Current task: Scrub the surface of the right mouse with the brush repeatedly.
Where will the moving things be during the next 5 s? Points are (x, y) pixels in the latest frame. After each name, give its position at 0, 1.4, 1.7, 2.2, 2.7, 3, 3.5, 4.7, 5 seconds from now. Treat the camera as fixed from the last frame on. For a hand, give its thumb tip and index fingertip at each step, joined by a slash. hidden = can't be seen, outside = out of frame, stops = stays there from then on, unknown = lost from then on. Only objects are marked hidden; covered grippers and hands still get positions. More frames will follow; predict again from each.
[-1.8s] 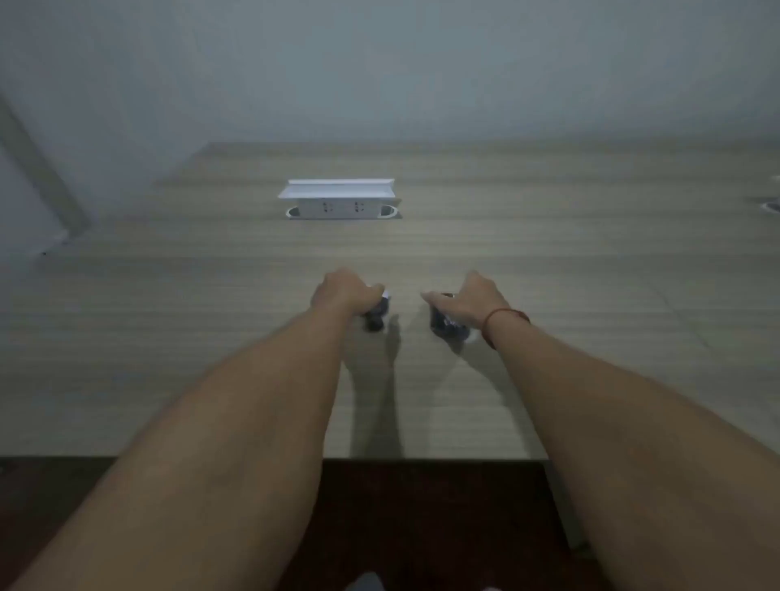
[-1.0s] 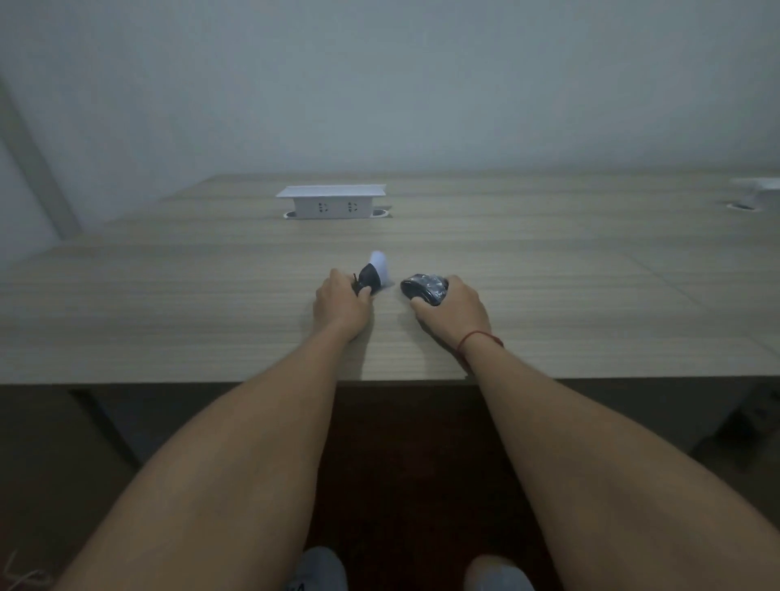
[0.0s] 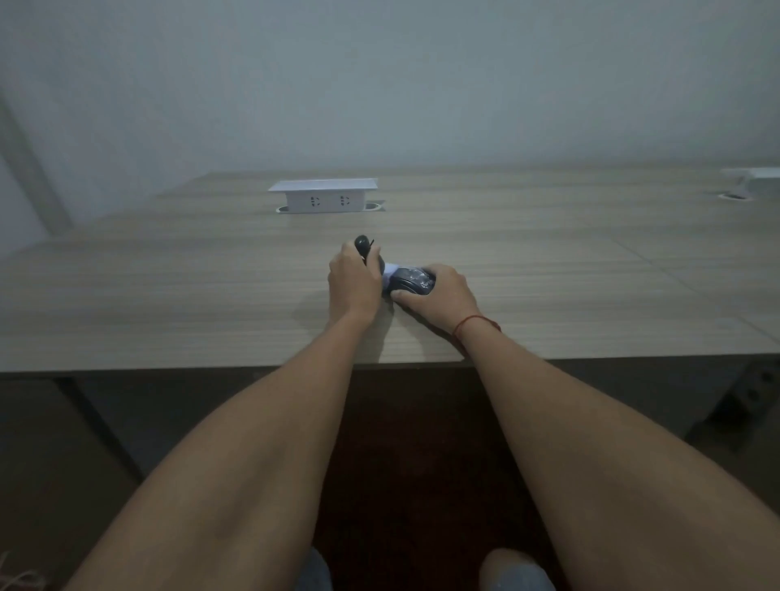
black-handled brush with white bristles: (375, 262) (368, 255) (374, 258) (365, 246) (374, 256) (364, 262) (366, 265) (394, 258) (375, 266)
left hand: (373, 242)/(363, 254) (364, 236)/(357, 247) (369, 237)/(363, 244) (359, 228)/(355, 237) (368, 239)/(361, 249) (359, 242)/(353, 255) (366, 246)/(355, 259) (389, 236)/(382, 252) (370, 251)/(363, 260)
right hand: (391, 295)/(411, 279) (391, 298)/(420, 270) (392, 302)/(413, 269) (403, 298)/(418, 263) (397, 296)/(418, 271) (401, 293)/(416, 278) (398, 289)/(415, 280) (394, 291)/(417, 282) (408, 269)/(416, 289)

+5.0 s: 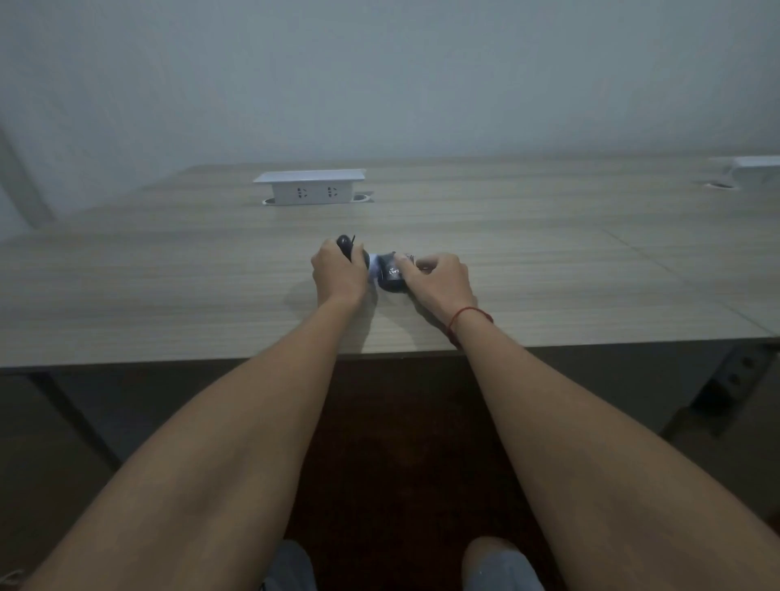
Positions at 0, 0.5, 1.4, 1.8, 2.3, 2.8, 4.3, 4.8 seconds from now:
black-handled brush with white bristles: (360, 256) (364, 265) (360, 258) (359, 248) (360, 249) (341, 247) (353, 265) (357, 251)
right hand: (392, 259)/(401, 280) (388, 265)/(397, 275) (393, 268)/(399, 270) (368, 284)/(407, 272) (373, 280)/(404, 266) (380, 288)/(398, 258) (381, 272)/(400, 268) (377, 280)/(395, 269)

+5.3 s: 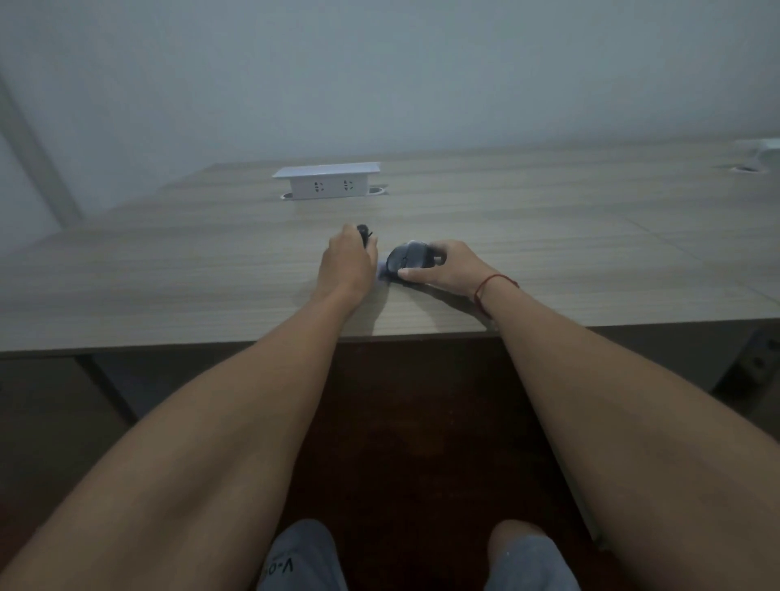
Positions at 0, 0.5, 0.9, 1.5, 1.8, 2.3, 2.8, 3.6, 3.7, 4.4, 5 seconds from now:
black-handled brush with white bristles: (370, 249) (372, 242) (375, 240) (381, 237) (374, 244) (371, 230) (382, 233) (385, 224) (378, 233) (373, 229) (366, 242)
left hand: (371, 231)/(359, 238) (373, 219)/(363, 230) (373, 221)/(366, 232) (377, 217)/(368, 227) (373, 224)/(364, 234) (369, 212)/(363, 222) (376, 216)/(369, 224) (382, 203)/(372, 216) (378, 214)/(368, 223) (372, 209)/(366, 217) (362, 225)/(353, 238)
right hand: (400, 271)/(411, 254) (401, 271)/(412, 255) (391, 269)/(413, 257) (389, 272)/(414, 260) (383, 268)/(415, 257) (392, 272)/(413, 258) (405, 276)/(415, 254) (398, 277)/(412, 247) (398, 277)/(413, 246) (394, 276)/(415, 244) (408, 252)/(416, 253)

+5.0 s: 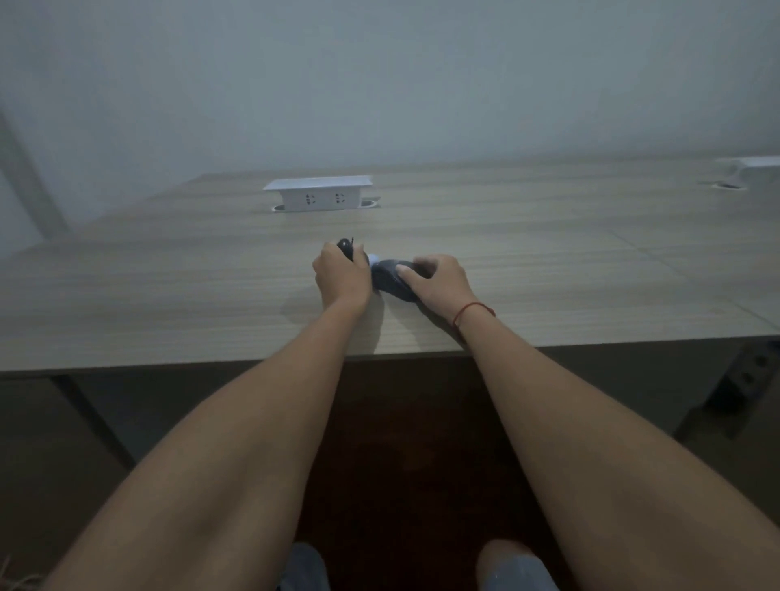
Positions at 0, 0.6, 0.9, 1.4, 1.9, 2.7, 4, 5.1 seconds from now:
black-handled brush with white bristles: (358, 257) (371, 269) (377, 275) (374, 269) (370, 266) (357, 250) (347, 254) (371, 264)
left hand: (354, 241)/(345, 253) (368, 251)/(361, 260) (364, 254)/(355, 264) (361, 248)/(358, 260) (368, 243)/(359, 259) (355, 222)/(348, 241) (353, 245)/(337, 252) (376, 246)/(364, 254)
right hand: (400, 268)/(408, 268) (402, 264)/(419, 259) (404, 263)/(420, 260) (402, 265)/(419, 260) (399, 269)/(415, 266) (382, 292)/(411, 270) (384, 296)/(408, 263) (372, 286)/(416, 268)

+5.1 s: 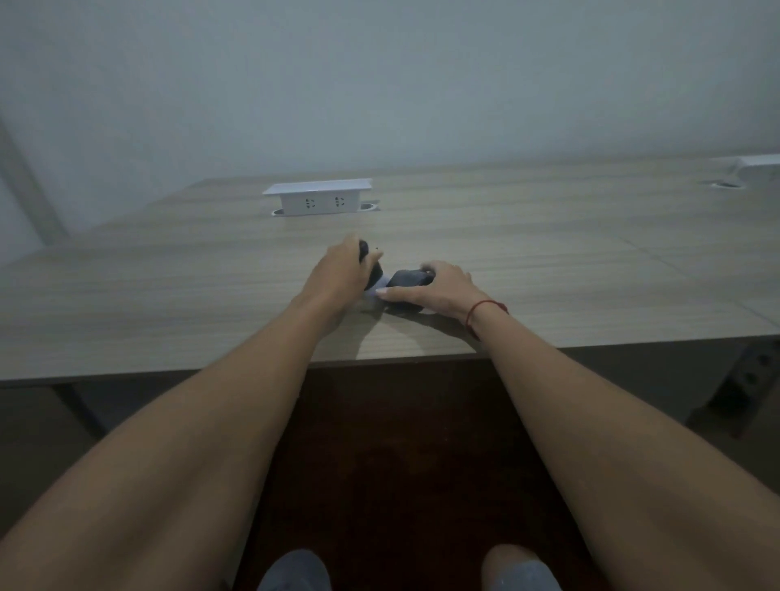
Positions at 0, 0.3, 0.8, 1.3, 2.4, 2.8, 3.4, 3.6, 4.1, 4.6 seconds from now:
black-handled brush with white bristles: (372, 268) (386, 253) (396, 250) (402, 251) (370, 275) (370, 273) (372, 272) (384, 246) (367, 275) (371, 266)
left hand: (377, 250)/(364, 258) (399, 234)/(382, 242) (408, 226)/(390, 230) (403, 226)/(393, 247) (367, 252)/(361, 277) (364, 252)/(353, 268) (370, 249)/(359, 265) (381, 226)/(371, 241) (374, 257)/(358, 266) (365, 244)/(356, 265)
right hand: (373, 290)/(417, 271) (381, 297)/(424, 259) (388, 296)/(424, 258) (387, 297)/(426, 257) (389, 291)/(407, 263) (386, 294)/(405, 263) (388, 297)/(416, 258) (391, 299)/(431, 252) (400, 275)/(431, 254) (407, 274)/(408, 263)

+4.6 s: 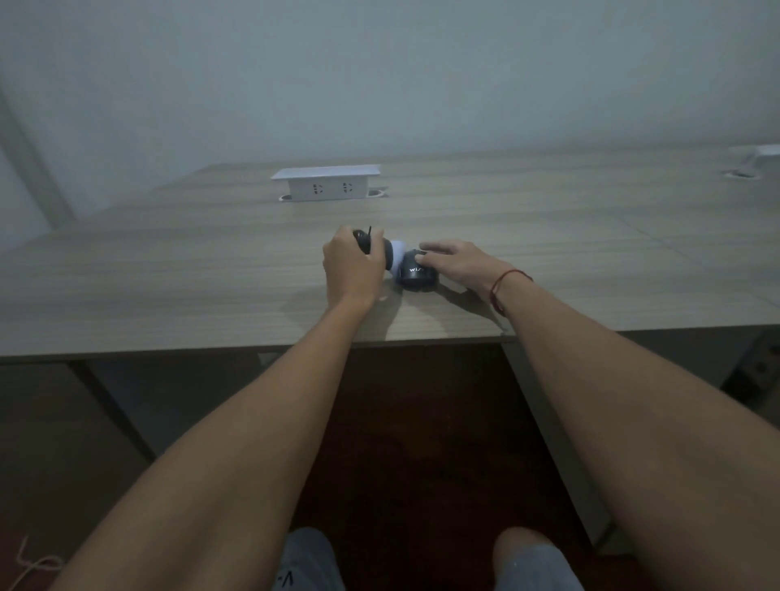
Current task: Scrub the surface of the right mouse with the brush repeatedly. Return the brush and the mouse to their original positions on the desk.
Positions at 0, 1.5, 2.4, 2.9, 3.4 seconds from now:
black-handled brush with white bristles: (381, 250) (395, 241) (409, 243) (415, 242) (374, 266)
left hand: (376, 227)/(366, 248) (395, 216)/(387, 239) (412, 219)/(396, 243) (414, 225)/(399, 238) (368, 247)/(342, 269)
right hand: (416, 259)/(418, 248) (394, 274)/(411, 256) (400, 277)/(408, 267) (397, 274)/(407, 264) (401, 269)/(430, 249)

